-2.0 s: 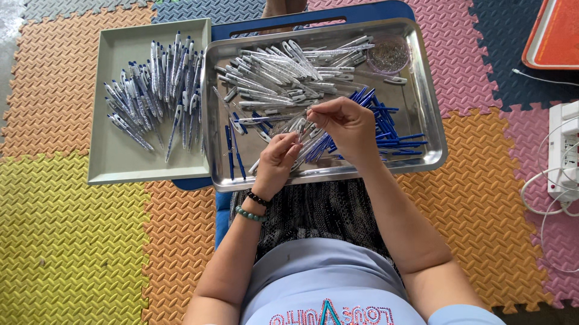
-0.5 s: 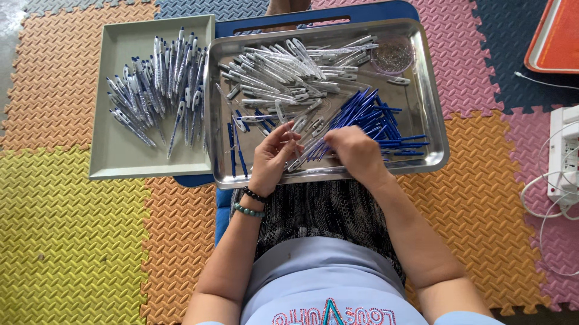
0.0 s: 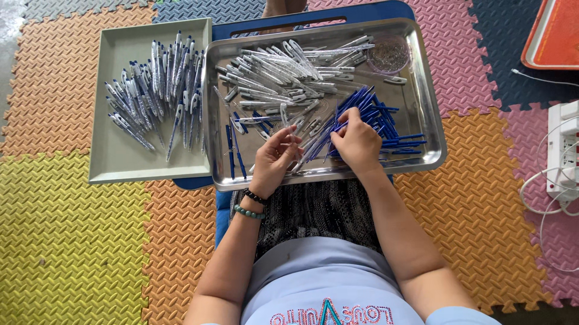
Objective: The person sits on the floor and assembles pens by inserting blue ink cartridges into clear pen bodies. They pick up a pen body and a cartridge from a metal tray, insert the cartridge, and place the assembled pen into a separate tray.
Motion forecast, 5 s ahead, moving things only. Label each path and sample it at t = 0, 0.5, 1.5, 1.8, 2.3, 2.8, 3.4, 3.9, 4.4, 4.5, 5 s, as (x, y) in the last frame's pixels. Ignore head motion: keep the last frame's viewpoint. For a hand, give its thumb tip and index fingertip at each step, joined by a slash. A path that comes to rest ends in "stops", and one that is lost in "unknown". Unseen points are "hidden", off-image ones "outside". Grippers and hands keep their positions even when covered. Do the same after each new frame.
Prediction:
clear pen body: (293, 132) (298, 132) (303, 134) (293, 128) (298, 127) (311, 140) (295, 129) (294, 134) (302, 136) stops
thin blue ink cartridge: (338, 132) (347, 91) hidden hidden hidden hidden hidden hidden hidden hidden hidden
blue pen inner tube: hidden hidden hidden hidden (352, 129) (333, 116) (319, 129) (311, 134) (316, 115) (315, 114) (309, 118)
left hand: (296, 144)/(293, 126) (304, 150)/(303, 130) (304, 151)/(305, 133) (300, 150)/(289, 122) (296, 138)/(301, 125) (308, 147)/(311, 135) (297, 141)/(300, 129) (302, 142)/(305, 137) (297, 142)/(307, 135) stops
right hand: (333, 136)/(342, 123) (326, 105)/(328, 96) (330, 110)/(331, 93) (348, 138)/(349, 135) (342, 131)/(344, 126) (333, 114)/(336, 97) (319, 138)/(316, 116) (314, 128)/(317, 119) (319, 111)/(322, 102) (316, 113)/(320, 103) (310, 117)/(308, 105)

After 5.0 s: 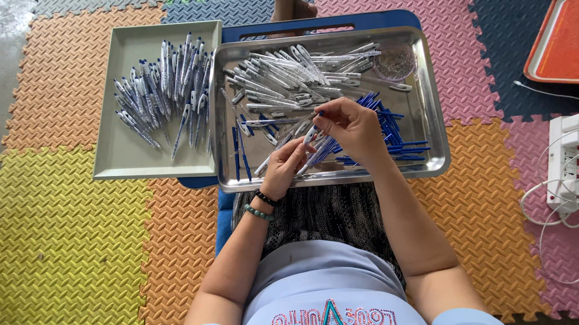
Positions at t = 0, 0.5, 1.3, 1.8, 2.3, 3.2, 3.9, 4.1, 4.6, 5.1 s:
clear pen body: (308, 139) (306, 138) (305, 137) (195, 110) (200, 114) (200, 114) (200, 114) hidden hidden hidden
clear pen body: hidden hidden hidden (272, 154) (272, 154) hidden (275, 149) (273, 155) (293, 142) (307, 140)
left hand: (302, 146)/(311, 136) (300, 144)/(311, 136) (299, 145)/(308, 137) (193, 123)/(188, 104) (242, 136)/(234, 133) (301, 127)/(301, 128) (270, 166)/(259, 164) (259, 173)/(253, 171) (305, 137)/(304, 127) (317, 141)/(313, 129)
right hand: (317, 120)/(316, 108) (319, 118)/(315, 114) (312, 122)/(311, 117) (345, 123)/(343, 117) (349, 124)/(348, 119) (302, 135)/(304, 125) (337, 127)/(337, 122) (340, 126)/(341, 120) (319, 125)/(327, 114) (310, 135)/(316, 128)

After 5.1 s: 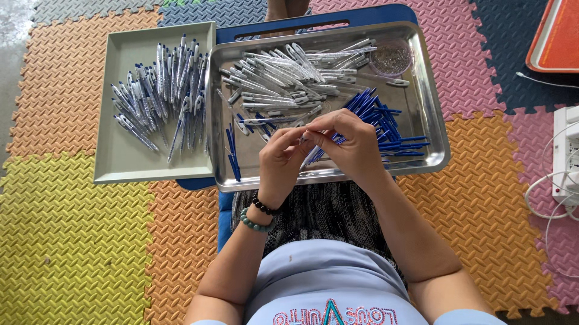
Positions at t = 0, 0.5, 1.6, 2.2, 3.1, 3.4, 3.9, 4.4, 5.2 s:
thin blue ink cartridge: hidden (367, 148) (338, 125) (320, 133) hidden hidden hidden hidden hidden
blue pen inner tube: hidden hidden hidden hidden (399, 140) (348, 134) (316, 137) (322, 125) (319, 118)
left hand: (313, 140)/(308, 128) (300, 135)/(298, 122) (304, 144)/(306, 130) (306, 146)/(309, 134) (300, 135)/(303, 125) (315, 148)/(312, 137) (307, 143)/(305, 137) (309, 146)/(313, 134) (305, 144)/(307, 131)
right hand: (304, 134)/(309, 127) (365, 136)/(366, 132) (343, 122)/(346, 121) (325, 131)/(322, 128) (403, 138)/(408, 135) (354, 132)/(352, 132) (318, 136)/(319, 130) (328, 118)/(328, 110) (323, 113)/(323, 103)

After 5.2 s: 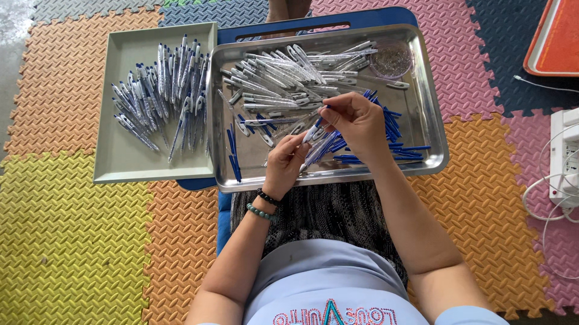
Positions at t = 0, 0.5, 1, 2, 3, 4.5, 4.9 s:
clear pen body: (308, 136) (306, 135) (305, 135) (307, 135) (309, 136) (174, 128) (174, 128)
blue pen inner tube: (233, 154) (233, 154) (233, 154) (233, 154) (233, 154) hidden (244, 145)
left hand: (305, 144)/(308, 131) (303, 143)/(306, 130) (302, 142)/(306, 129) (305, 145)/(309, 131) (307, 145)/(311, 132) (248, 145)/(242, 139) (240, 142)/(246, 135)
right hand: (324, 113)/(324, 103) (314, 113)/(318, 106) (314, 115)/(311, 113) (316, 121)/(314, 122) (322, 118)/(315, 118) (345, 132)/(340, 129) (335, 135)/(330, 132)

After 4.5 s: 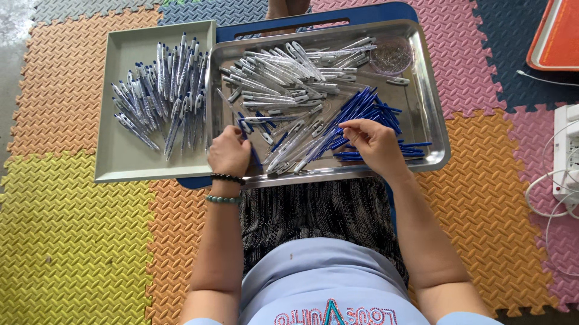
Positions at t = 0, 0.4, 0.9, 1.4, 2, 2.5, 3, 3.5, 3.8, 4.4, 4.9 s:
clear pen body: hidden hidden hidden hidden (307, 153) (310, 135) (314, 133) (312, 136) (292, 130) stops
blue pen inner tube: hidden (244, 143) (233, 164) stops
left hand: (248, 143)/(242, 137) (240, 140)/(246, 133) (226, 141)/(227, 137) (234, 144)/(232, 142) (310, 170)/(300, 160) (305, 129)/(301, 123) (320, 137)/(317, 124) (319, 139)/(317, 123) (304, 138)/(296, 120) (292, 137)/(285, 120) (293, 137)/(286, 121)
right hand: (344, 129)/(340, 126) (334, 132)/(330, 129) (264, 147)/(266, 151) (273, 141)/(273, 144) (336, 114)/(338, 115) (335, 123)/(334, 121) (318, 126)/(322, 122) (336, 127)/(335, 120) (336, 140)/(339, 133) (324, 137)/(334, 120) (340, 136)/(342, 102)

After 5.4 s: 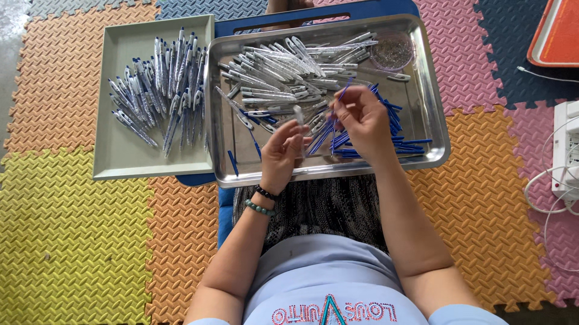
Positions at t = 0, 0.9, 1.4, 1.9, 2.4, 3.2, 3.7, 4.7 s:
clear pen body: (300, 126) (315, 130) (305, 125) (308, 130) (313, 133) (314, 134) (312, 131) (309, 130)
thin blue ink cartridge: (340, 97) (319, 111) hidden hidden hidden hidden hidden hidden
blue pen inner tube: hidden hidden (379, 111) (350, 112) (329, 118) (325, 116) (323, 110) (318, 117)
left hand: (302, 137)/(298, 120) (310, 142)/(310, 125) (298, 138)/(301, 123) (304, 138)/(306, 125) (310, 142)/(311, 129) (309, 141)/(316, 128) (303, 137)/(311, 127) (301, 136)/(309, 126)
right hand: (336, 103)/(336, 95) (316, 114)/(317, 99) (379, 112)/(378, 107) (346, 119)/(346, 111) (330, 121)/(326, 113) (329, 108)/(325, 99) (325, 104)/(325, 96) (316, 110)/(316, 104)

